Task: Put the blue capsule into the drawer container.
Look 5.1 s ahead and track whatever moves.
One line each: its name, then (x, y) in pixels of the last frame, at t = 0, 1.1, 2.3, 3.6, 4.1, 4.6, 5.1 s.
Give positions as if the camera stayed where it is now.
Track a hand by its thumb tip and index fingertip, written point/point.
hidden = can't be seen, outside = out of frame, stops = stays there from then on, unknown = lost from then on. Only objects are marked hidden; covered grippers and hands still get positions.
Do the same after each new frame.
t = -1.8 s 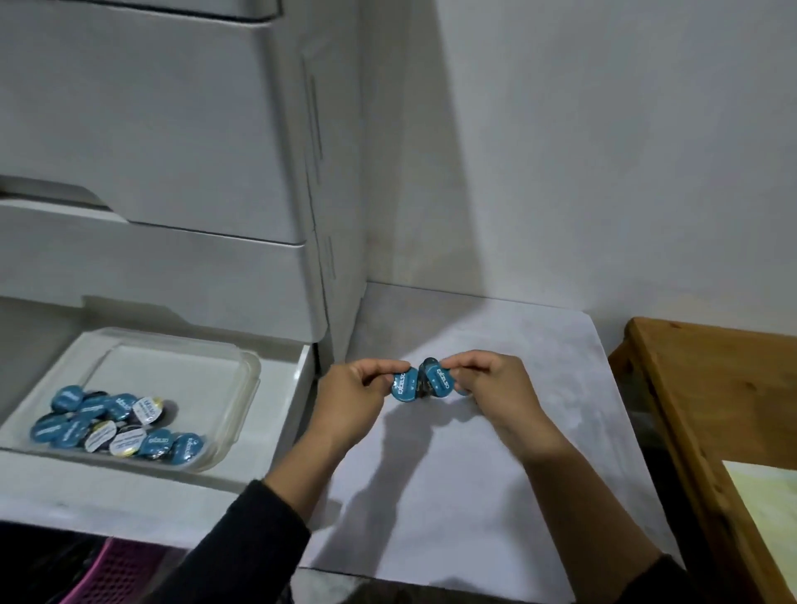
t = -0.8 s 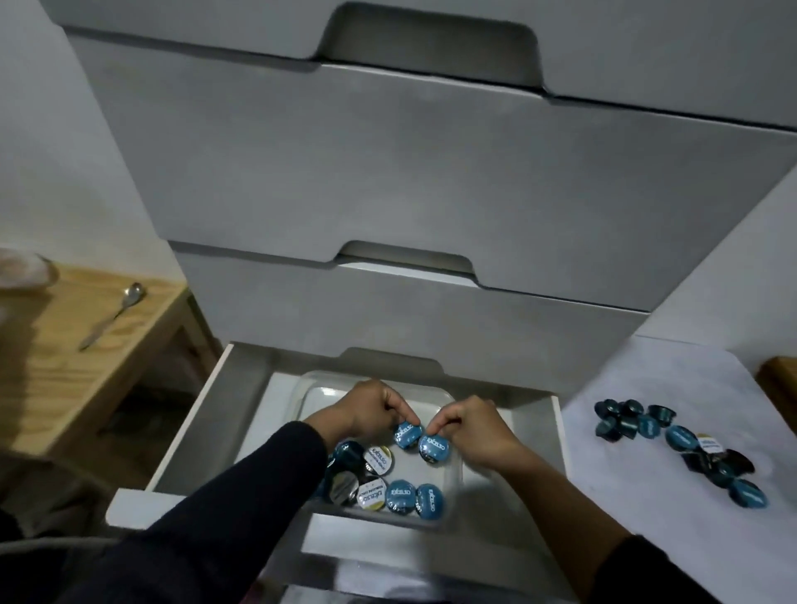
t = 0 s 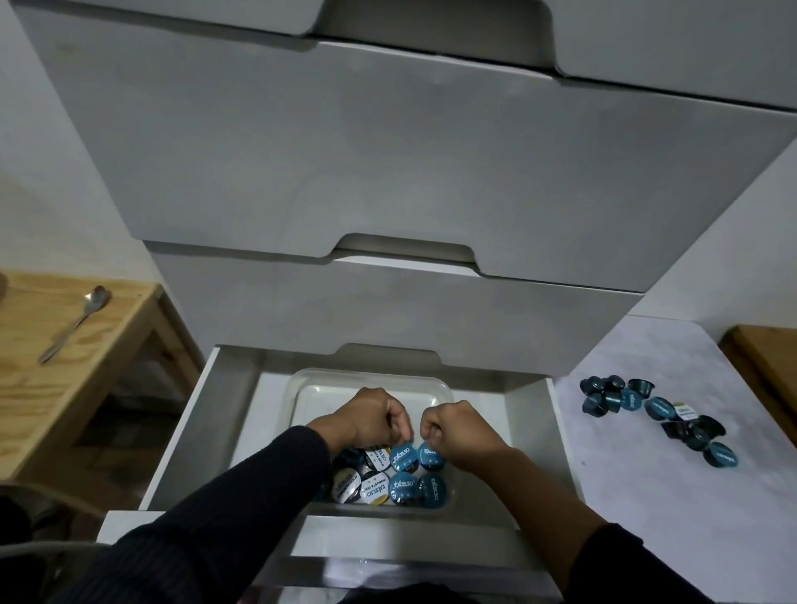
blue coffee capsule: (676, 428) (676, 428) (690, 431) (684, 368) (451, 379) (324, 406) (307, 420)
blue coffee capsule: (720, 456) (720, 456) (723, 454) (714, 383) (500, 401) (369, 412) (341, 417)
left hand: (399, 439)/(408, 438) (527, 409)/(513, 375) (697, 437)/(696, 425) (669, 368)/(681, 350) (435, 376)/(451, 359) (316, 386)/(333, 388) (303, 396)/(320, 405)
right hand: (439, 436)/(424, 436) (552, 420)/(548, 412) (725, 451)/(711, 441) (715, 375)/(730, 370) (509, 391)/(510, 390) (384, 400)/(373, 397) (356, 413)/(346, 407)

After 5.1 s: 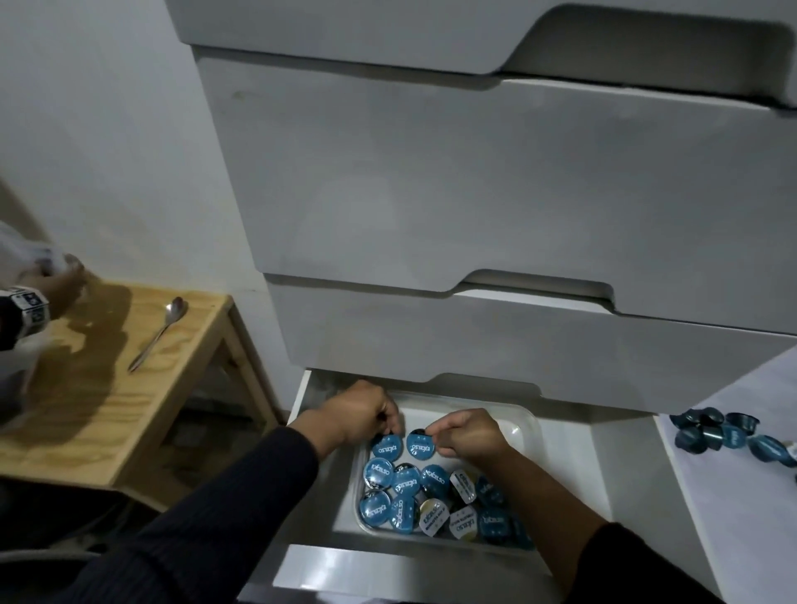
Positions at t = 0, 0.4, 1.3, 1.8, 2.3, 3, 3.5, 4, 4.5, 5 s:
blue coffee capsule: (690, 440) (690, 440) (690, 440) (690, 440) (690, 440) (688, 439) (686, 448) (749, 422) (657, 442) (440, 445)
blue coffee capsule: (712, 435) (712, 435) (712, 435) (712, 435) (710, 438) (706, 443) (712, 460) outside (720, 458) (483, 451)
left hand: (382, 421)/(398, 431) (384, 426)/(398, 424) (399, 436)/(395, 416) (506, 449)/(481, 395) (767, 472)/(735, 437) (702, 431)/(692, 425) (680, 445)/(688, 437) (739, 415)/(761, 401) (644, 432)/(673, 419) (428, 431)/(447, 425)
right hand: (435, 441)/(426, 435) (425, 446)/(420, 440) (415, 450)/(419, 422) (529, 457)/(528, 442) (757, 465)/(733, 450) (723, 441)/(691, 425) (722, 450)/(705, 443) outside (715, 442)/(723, 442) (490, 441)/(482, 443)

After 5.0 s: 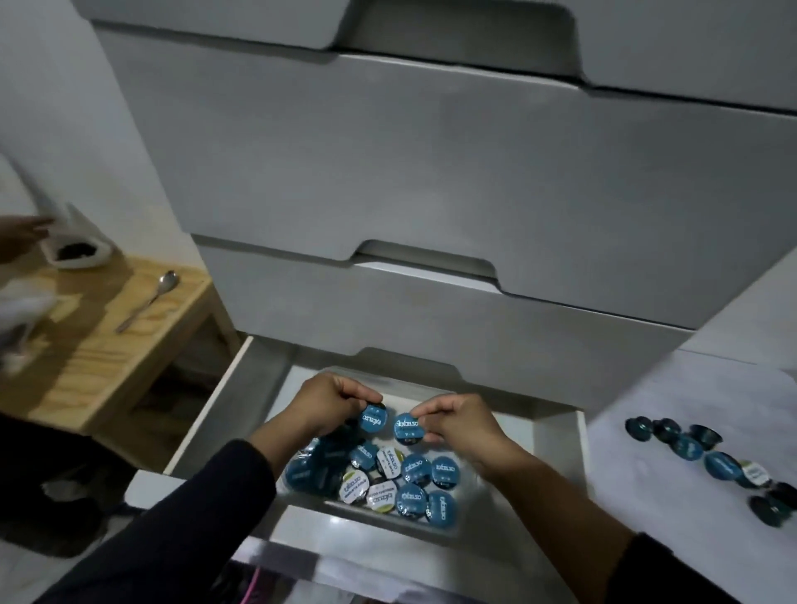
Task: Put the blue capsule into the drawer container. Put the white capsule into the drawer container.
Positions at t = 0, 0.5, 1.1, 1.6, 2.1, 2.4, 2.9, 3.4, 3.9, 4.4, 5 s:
blue coffee capsule: (408, 427) (393, 424) (393, 431) stops
white-lidded coffee capsule: (639, 428) (639, 428) (639, 428) (639, 428) (639, 428) (639, 428) (639, 428) (640, 423) (622, 422) (625, 421) (636, 405)
white-lidded coffee capsule: (666, 430) (666, 430) (666, 430) (666, 430) (666, 430) (666, 430) (666, 430) (661, 426) (660, 420) (661, 412) (673, 403)
left hand: (363, 405)/(380, 400) (359, 404)/(375, 403) (358, 417)/(370, 416) (366, 408)/(366, 400) (405, 432)/(393, 384) (549, 446)/(532, 404) (683, 458)/(674, 435) (656, 429)/(664, 436) (644, 415)/(644, 410) (669, 417)/(645, 406) (643, 401)/(646, 392)
right hand: (419, 419)/(408, 419) (404, 417)/(395, 413) (406, 422)/(399, 420) (393, 418)/(403, 392) (434, 448)/(438, 433) (572, 453)/(565, 433) (698, 445)/(682, 432) (666, 429)/(663, 425) (663, 415)/(657, 412) (652, 412)/(644, 399) (693, 401)/(678, 393)

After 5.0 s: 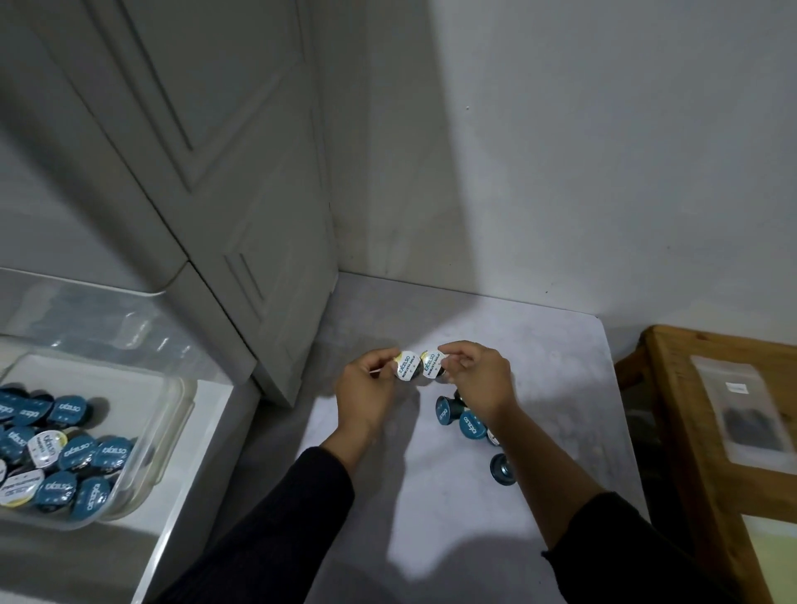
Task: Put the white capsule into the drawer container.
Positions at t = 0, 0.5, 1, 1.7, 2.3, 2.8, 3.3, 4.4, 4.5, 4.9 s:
white-lidded coffee capsule: (406, 365) (384, 381) (218, 415) outside (21, 382) (94, 403) (108, 408) stops
white-lidded coffee capsule: (432, 362) (416, 378) (261, 423) outside (51, 380) (107, 404) (114, 416) (118, 416) (112, 415) (118, 417)
left hand: (394, 363)/(401, 352) (360, 380)/(376, 364) (183, 408)/(200, 399) outside outside (65, 382)/(83, 384) (78, 384)/(103, 390) (57, 418)/(91, 385) (54, 414)/(85, 384) (31, 388)/(60, 358)
right hand: (451, 360)/(442, 351) (434, 374)/(425, 361) (285, 411)/(261, 401) (5, 399)/outside (68, 379)/(44, 369) (122, 388)/(106, 388) (125, 402)/(110, 407) (132, 409)/(109, 409) (124, 407)/(104, 416) (55, 401)/(91, 370)

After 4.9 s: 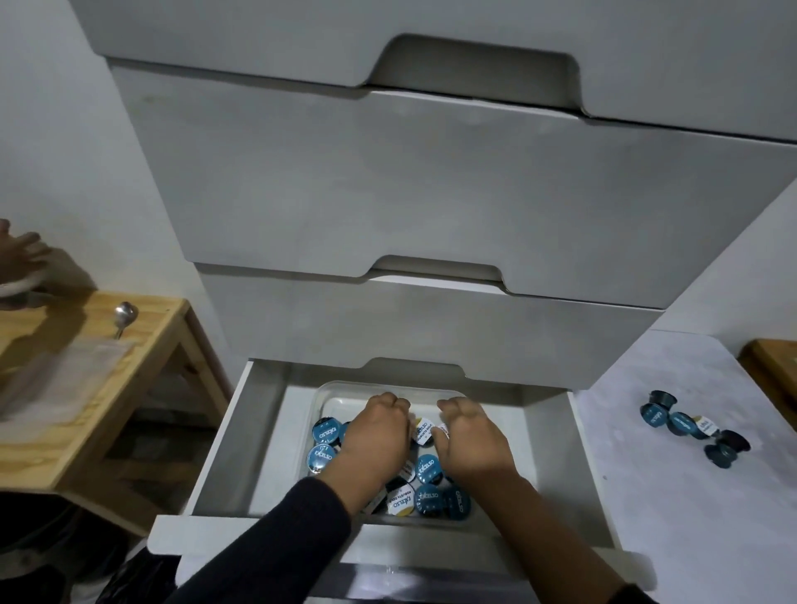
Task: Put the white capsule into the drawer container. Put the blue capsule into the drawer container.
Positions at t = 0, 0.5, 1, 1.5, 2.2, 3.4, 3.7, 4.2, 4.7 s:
blue coffee capsule: (654, 415) (654, 415) (654, 415) (656, 416) (643, 409) (390, 410) (375, 419) (361, 406) (362, 413)
blue coffee capsule: (681, 423) (681, 423) (684, 423) (686, 423) (686, 427) (422, 433) (403, 431) (383, 408) (383, 414)
left hand: (412, 413)/(410, 391) (495, 431)/(486, 408) (728, 420)/(715, 400) (686, 418)/(694, 412) (662, 407)/(671, 395) (378, 408)/(396, 401) (359, 413)/(374, 407) (341, 402)/(351, 391) (341, 400)/(357, 398)
right hand: (434, 421)/(438, 398) (505, 425)/(502, 419) (713, 433)/(702, 415) (703, 426)/(688, 417) (704, 417)/(689, 418) (440, 426)/(430, 424) (419, 423)/(408, 421) (400, 402)/(387, 397) (398, 408)/(392, 407)

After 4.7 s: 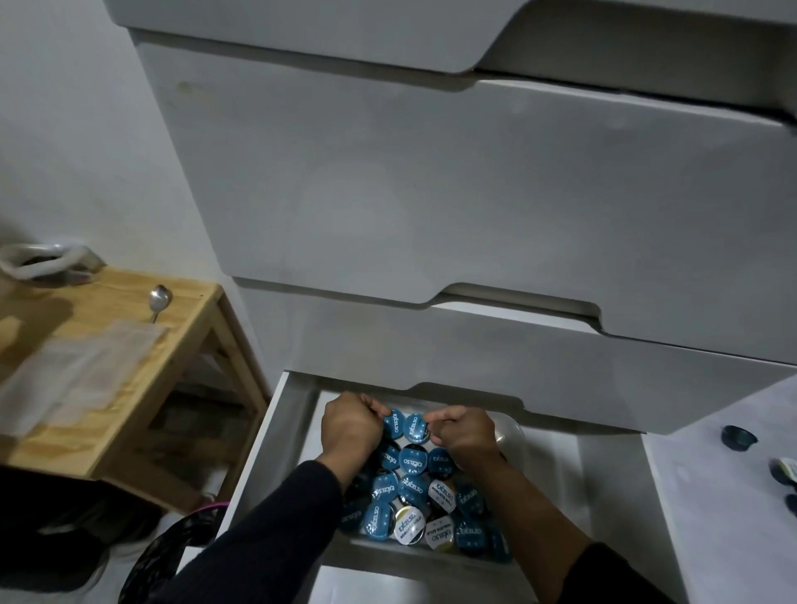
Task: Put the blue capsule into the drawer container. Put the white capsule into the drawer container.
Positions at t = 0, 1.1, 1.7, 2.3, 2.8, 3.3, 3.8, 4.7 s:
blue coffee capsule: (394, 425) hidden (359, 421) stops
blue coffee capsule: (416, 427) (384, 426) stops
white-lidded coffee capsule: (737, 437) (737, 437) (737, 437) (737, 437) (737, 437) (759, 449) (768, 452) (683, 439)
white-lidded coffee capsule: (785, 471) (785, 471) (785, 471) (785, 471) (782, 470) (760, 458) (764, 457) (694, 433)
left hand: (372, 411)/(390, 411) (361, 415)/(367, 407) (420, 528)/(417, 457) (746, 505)/(744, 476) (774, 456)/(760, 436) (781, 454)/(779, 454) (776, 451)/(791, 444) (689, 449)/(708, 427)
right hand: (434, 424)/(426, 421) (399, 424)/(400, 405) (458, 460)/(457, 458) (747, 491)/(754, 493) outside outside/(788, 451) outside (764, 446)/(775, 445)

